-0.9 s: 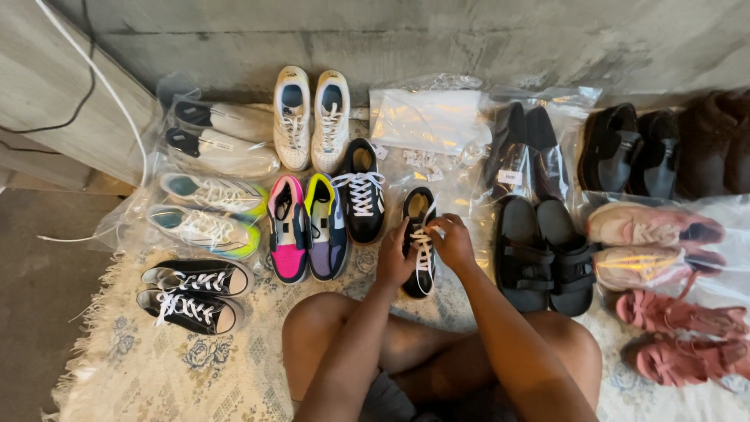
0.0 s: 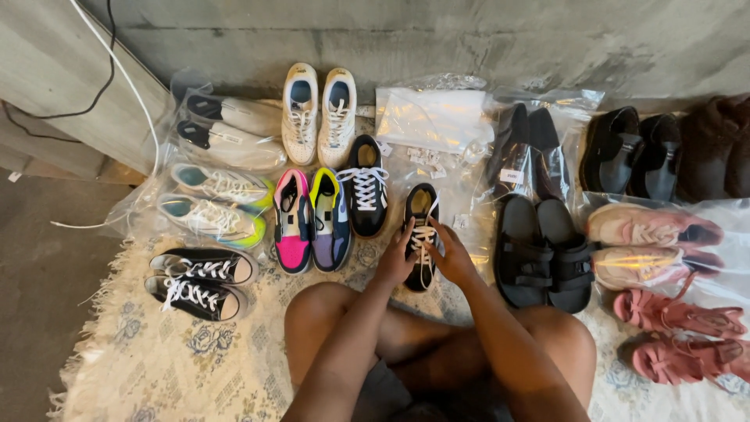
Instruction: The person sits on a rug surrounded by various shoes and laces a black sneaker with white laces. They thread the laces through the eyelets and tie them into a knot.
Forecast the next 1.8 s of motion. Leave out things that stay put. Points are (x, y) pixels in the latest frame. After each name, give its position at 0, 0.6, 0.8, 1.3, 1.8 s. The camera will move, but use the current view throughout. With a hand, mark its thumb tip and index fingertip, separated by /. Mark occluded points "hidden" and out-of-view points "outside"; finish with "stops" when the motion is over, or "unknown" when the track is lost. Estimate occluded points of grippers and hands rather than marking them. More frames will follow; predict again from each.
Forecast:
left hand: (420, 248)/(413, 214) (417, 282)/(418, 244) (416, 286)/(416, 248) (415, 289)/(417, 257) (413, 292)/(413, 258)
right hand: (425, 240)/(429, 216) (426, 282)/(421, 252) (427, 282)/(429, 251) (428, 294)/(431, 259) (429, 297)/(431, 266)

